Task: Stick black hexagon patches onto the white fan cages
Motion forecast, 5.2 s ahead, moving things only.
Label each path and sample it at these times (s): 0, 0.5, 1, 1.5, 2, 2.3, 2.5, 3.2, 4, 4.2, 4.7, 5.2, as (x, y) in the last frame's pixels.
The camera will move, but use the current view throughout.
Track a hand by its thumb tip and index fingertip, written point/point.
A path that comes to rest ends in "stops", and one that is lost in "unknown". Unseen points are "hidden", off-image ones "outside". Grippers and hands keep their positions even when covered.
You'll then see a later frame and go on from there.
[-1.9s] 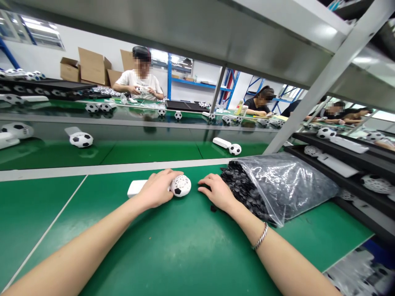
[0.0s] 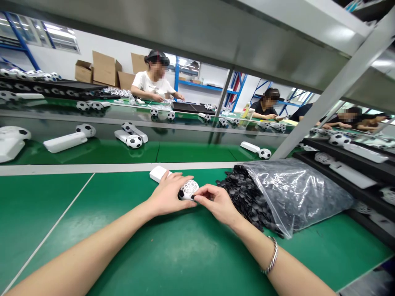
white soccer-ball handheld fan: (177, 183) (177, 183) (179, 184) (185, 184) (187, 187) (189, 188) (189, 188) stops
black hexagon patch: (193, 197) (193, 196) (193, 196) (187, 198) (185, 201) (182, 202) (182, 202) (181, 200) (181, 200) (181, 201) (183, 199) (173, 194)
black hexagon patch: hidden hidden hidden hidden hidden (202, 196) (204, 189) (206, 187) (198, 199) (193, 205) (194, 202) (182, 202)
left hand: (195, 204)/(194, 179) (194, 199)/(194, 180) (195, 205)/(192, 180) (196, 207)/(197, 183) (194, 215)/(198, 188) (188, 214)/(199, 190) (192, 213)/(199, 190) (193, 211)/(200, 189) (191, 211)/(200, 187) (193, 211)/(200, 187) (193, 208)/(198, 189) (186, 207)/(193, 187)
right hand: (196, 198)/(195, 197) (195, 196)/(199, 189) (206, 197)/(206, 192) (204, 201)/(202, 199) (206, 205)/(205, 206) (206, 196)/(202, 198) (207, 187)/(205, 188) (209, 184)/(207, 183) (200, 199)/(199, 199) (197, 202)/(194, 203) (198, 196)/(203, 196) (211, 202)/(212, 197)

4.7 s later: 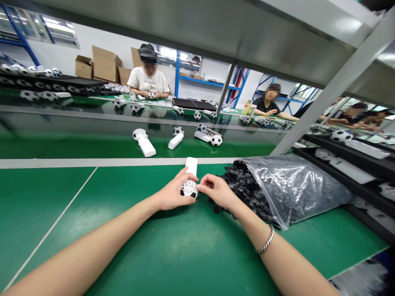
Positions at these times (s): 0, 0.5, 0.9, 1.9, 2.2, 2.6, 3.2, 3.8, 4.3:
white soccer-ball handheld fan: (190, 180) (192, 181) (192, 180) (195, 185) (194, 186) (193, 186) (192, 186) (193, 186) (186, 173)
black hexagon patch: (183, 192) (173, 187) hidden hidden hidden hidden hidden hidden hidden
black hexagon patch: (194, 195) (181, 195) hidden hidden hidden hidden hidden hidden hidden
black hexagon patch: hidden hidden (211, 195) (198, 190) (191, 194) (187, 193) (188, 193) (188, 193) hidden
left hand: (192, 201)/(198, 183) (185, 199)/(193, 181) (190, 195)/(189, 179) (186, 196)/(192, 182) (188, 201)/(193, 180) (190, 200)/(194, 180) (189, 198)/(194, 183) (190, 197)/(194, 184) (187, 180)/(183, 165)
right hand: (198, 189)/(203, 189) (210, 195)/(211, 191) (213, 197)/(211, 194) (201, 190)/(199, 189) (196, 194)/(192, 195) (190, 194)/(188, 189) (190, 192)/(191, 185) (190, 191)/(193, 186) (193, 189)/(193, 182)

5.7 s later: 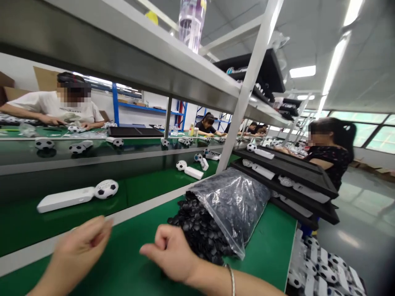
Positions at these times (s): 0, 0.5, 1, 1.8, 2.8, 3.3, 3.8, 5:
right hand: (140, 252)/(162, 250) outside outside outside outside outside outside outside

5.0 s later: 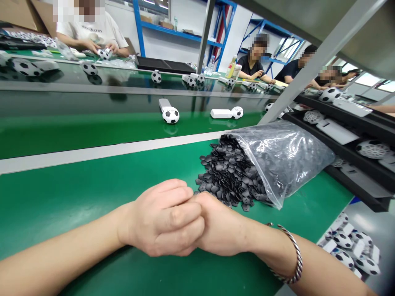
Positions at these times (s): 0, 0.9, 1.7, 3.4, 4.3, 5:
white soccer-ball handheld fan: hidden (4, 122) (4, 122) (16, 125) (102, 217) (121, 237)
left hand: (198, 239)/(200, 224) (195, 227)/(205, 223) (196, 210)/(211, 185) (106, 149)/(106, 139) (165, 189)/(157, 167) (170, 197)/(167, 164)
right hand: (175, 243)/(168, 242) (176, 236)/(157, 235) (177, 209)/(195, 207) unknown

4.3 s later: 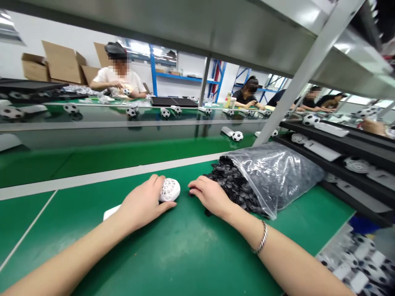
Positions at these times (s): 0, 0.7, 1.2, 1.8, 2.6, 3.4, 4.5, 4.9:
white soccer-ball handheld fan: (151, 200) (161, 208) (149, 211) (150, 212) (150, 195) (152, 195) (144, 195) (143, 199)
black hexagon patch: hidden (188, 191) (178, 205) (177, 204) (165, 201) (169, 201) (168, 205) hidden
black hexagon patch: hidden hidden hidden hidden hidden (181, 201) (181, 206) (177, 208)
left hand: (175, 202)/(169, 183) (179, 208)/(177, 181) (182, 209)/(179, 181) (180, 207)/(181, 184) (158, 198)/(178, 182) (165, 204)/(180, 186) (186, 213)/(183, 189) (183, 223)/(184, 188)
right hand: (192, 191)/(189, 190) (190, 191)/(186, 187) (183, 204)/(179, 203) (181, 206)/(181, 187) (190, 196)/(189, 193) (184, 201)/(181, 203) (185, 197)/(182, 185) (207, 185)/(203, 186)

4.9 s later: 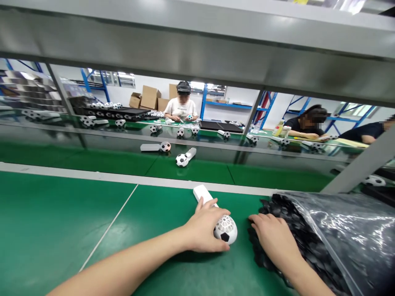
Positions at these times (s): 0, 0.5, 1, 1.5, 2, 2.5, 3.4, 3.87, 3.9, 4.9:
white soccer-ball handheld fan: (216, 216) (221, 218) (222, 215) (222, 215) (222, 212) (223, 212) (223, 213) (228, 216) (229, 217) (233, 221)
black hexagon patch: (225, 237) (219, 238) (214, 231) (213, 231) (215, 229) (213, 229) (213, 229) (211, 221) (211, 219) hidden
black hexagon patch: hidden (241, 223) (236, 228) (232, 235) (228, 234) (226, 233) (225, 234) (220, 233) (219, 231) (213, 229)
black hexagon patch: hidden hidden hidden hidden hidden hidden hidden (242, 225) (242, 224) (227, 233)
left hand: (231, 257)/(232, 216) (230, 252)/(236, 224) (221, 242)/(234, 220) (225, 245)/(233, 221) (228, 240)/(233, 219) (231, 244)/(231, 219) (229, 243)/(232, 219) (223, 240)/(231, 215) (223, 239)/(231, 215) (229, 240)/(230, 219)
right hand: (256, 223)/(251, 222) (242, 224)/(238, 221) (240, 230)/(234, 223) (237, 235)/(235, 236) (229, 235)/(233, 228) (244, 222)/(244, 213) (249, 232)/(247, 229) (245, 230)/(239, 224) (245, 229)/(239, 223) (229, 235)/(231, 235)

